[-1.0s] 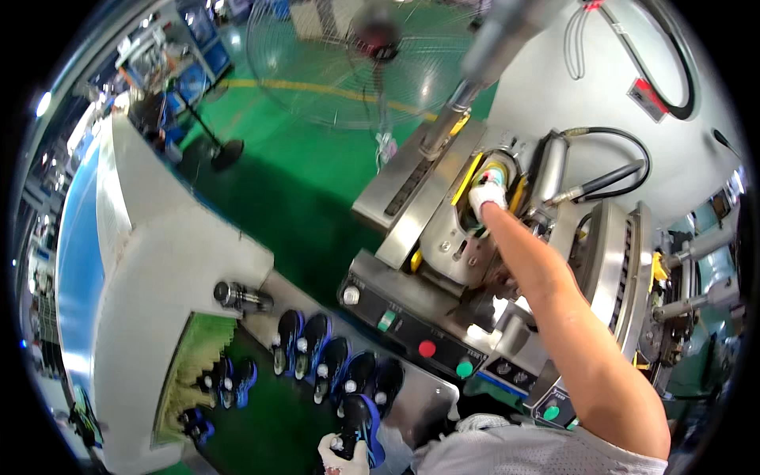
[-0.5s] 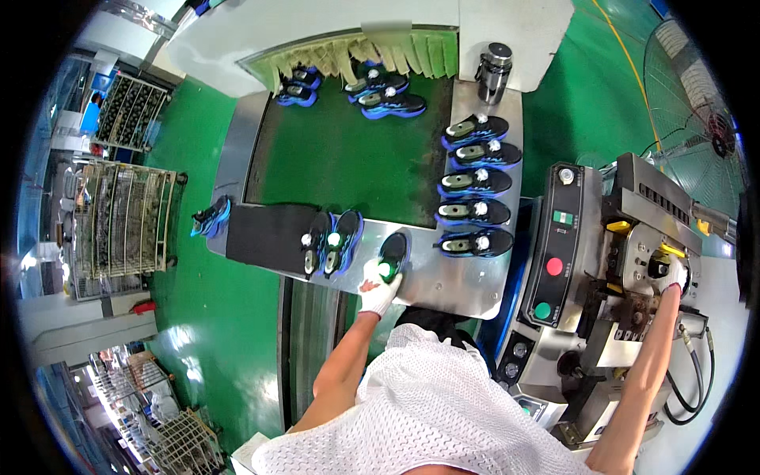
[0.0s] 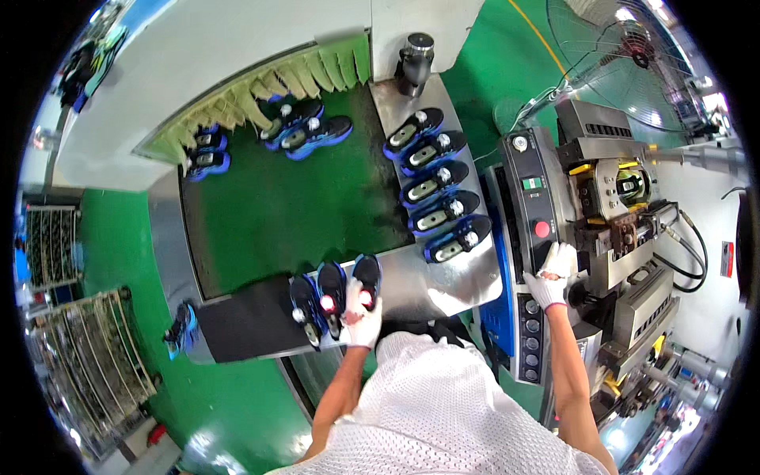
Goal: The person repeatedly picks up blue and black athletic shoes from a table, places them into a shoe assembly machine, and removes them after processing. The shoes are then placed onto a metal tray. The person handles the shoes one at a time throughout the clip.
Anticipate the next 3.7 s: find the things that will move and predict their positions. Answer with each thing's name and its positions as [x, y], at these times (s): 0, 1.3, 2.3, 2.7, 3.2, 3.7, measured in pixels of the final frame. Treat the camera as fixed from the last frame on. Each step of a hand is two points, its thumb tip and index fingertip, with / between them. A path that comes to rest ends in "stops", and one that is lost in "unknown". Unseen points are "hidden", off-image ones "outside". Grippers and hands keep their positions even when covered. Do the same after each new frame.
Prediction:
black and blue athletic shoe: [365, 283] [414, 286] stops
black and blue athletic shoe: [444, 213] [444, 213] [487, 406] outside outside outside
black and blue athletic shoe: [458, 239] [458, 239] [483, 440] outside stops
left hand: [378, 300]/[359, 284] [416, 256]/[417, 219] [481, 407]/[501, 393] outside outside [489, 361]/[482, 364]
right hand: [527, 275]/[557, 244] [461, 318]/[477, 307] [470, 450]/[470, 446] outside outside [492, 402]/[491, 383]

